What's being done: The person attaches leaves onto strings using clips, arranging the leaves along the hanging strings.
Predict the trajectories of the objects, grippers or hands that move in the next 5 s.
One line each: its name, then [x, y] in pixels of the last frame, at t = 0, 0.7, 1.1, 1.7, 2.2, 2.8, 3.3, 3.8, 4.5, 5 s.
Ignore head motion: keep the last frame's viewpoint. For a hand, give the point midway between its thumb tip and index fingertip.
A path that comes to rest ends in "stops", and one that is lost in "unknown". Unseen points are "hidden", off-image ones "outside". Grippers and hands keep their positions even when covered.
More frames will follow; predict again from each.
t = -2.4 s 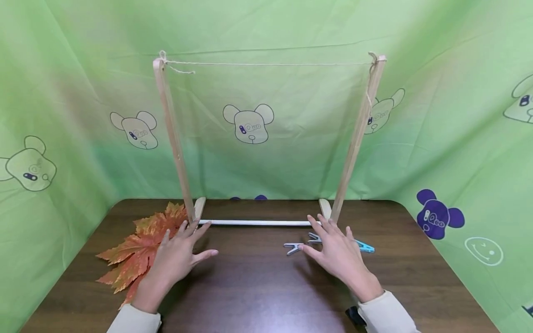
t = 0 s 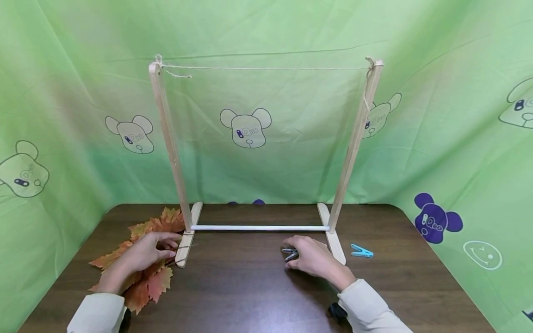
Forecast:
orange maple leaf: [121, 254] [123, 252] [125, 251] [124, 250] [121, 249] [126, 258] [150, 250] [170, 240] [196, 206] [206, 182]
pale gray-blue clothespin: [291, 253] [289, 254] [288, 255] [287, 252] [287, 243] [288, 231] [287, 221] [285, 208] [271, 185] [259, 161]
left hand: [194, 246] [191, 247] [191, 247] [190, 244] [186, 238] [192, 227] [210, 212] [223, 193] [226, 159] [223, 136]
right hand: [298, 255] [301, 259] [299, 258] [298, 256] [298, 246] [297, 233] [295, 222] [294, 209] [282, 186] [271, 162]

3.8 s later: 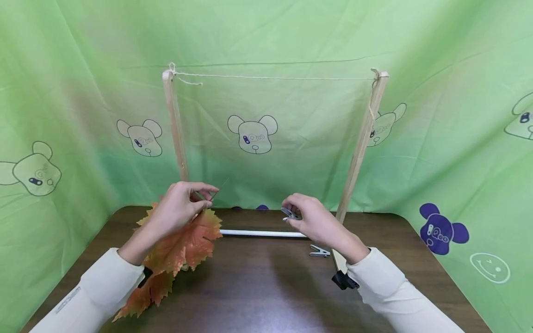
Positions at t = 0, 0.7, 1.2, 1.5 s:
orange maple leaf: [182, 239] [208, 207] [217, 185] [217, 172]
pale gray-blue clothespin: [289, 214] [276, 191] [265, 167] [258, 155]
left hand: [229, 198] [232, 164] [230, 141] [228, 128]
right hand: [298, 215] [287, 192] [276, 168] [270, 157]

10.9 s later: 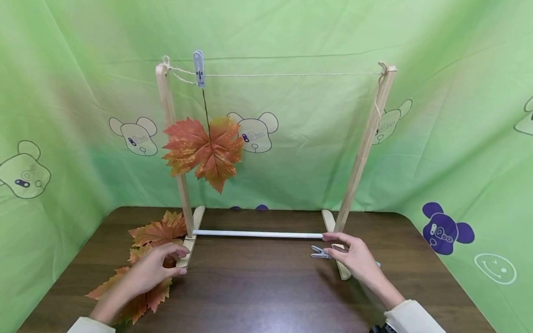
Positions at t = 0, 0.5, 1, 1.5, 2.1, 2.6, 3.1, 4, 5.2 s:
orange maple leaf: [140, 295] [140, 295] [140, 295] [140, 292] [144, 292] [149, 291] [151, 291] [150, 291] [142, 285]
pale gray-blue clothespin: [321, 253] [321, 253] [321, 253] [321, 253] [321, 253] [319, 252] [317, 251] [315, 250] [311, 235]
left hand: [204, 262] [204, 263] [204, 265] [203, 265] [203, 261] [206, 259] [207, 259] [205, 259] [200, 247]
right hand: [336, 243] [333, 244] [331, 245] [330, 248] [330, 250] [328, 252] [326, 255] [324, 253] [321, 238]

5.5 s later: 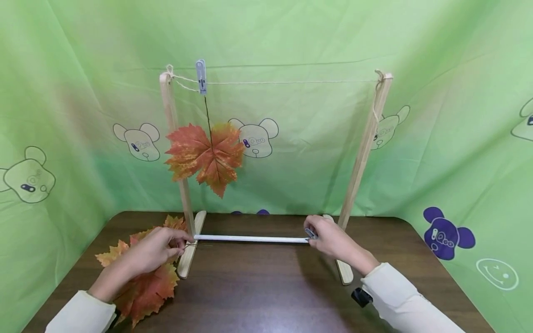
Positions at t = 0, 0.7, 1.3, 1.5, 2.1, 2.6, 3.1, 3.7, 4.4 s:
orange maple leaf: [143, 282] [159, 265] [183, 255] [197, 246] [226, 233] [241, 218] [253, 199] [266, 180] [272, 173]
pale gray-blue clothespin: [311, 233] [302, 221] [298, 207] [299, 203] [301, 190] [304, 177] [310, 169] [308, 158] [306, 128]
left hand: [204, 245] [217, 229] [233, 208] [238, 200] [257, 184] [267, 167] [274, 146] [286, 128] [291, 116]
right hand: [322, 236] [313, 223] [309, 210] [311, 205] [313, 190] [316, 177] [320, 168] [319, 156] [318, 123]

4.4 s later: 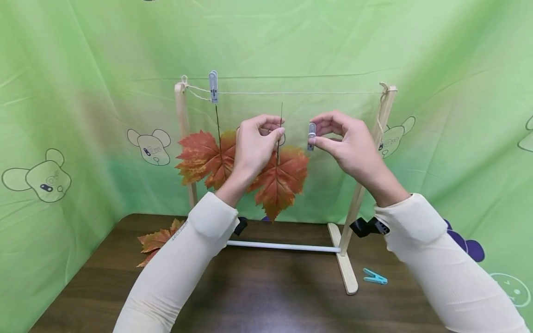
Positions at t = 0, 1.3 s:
pale gray-blue clothespin: [311, 137] [299, 101]
right hand: [324, 132] [310, 95]

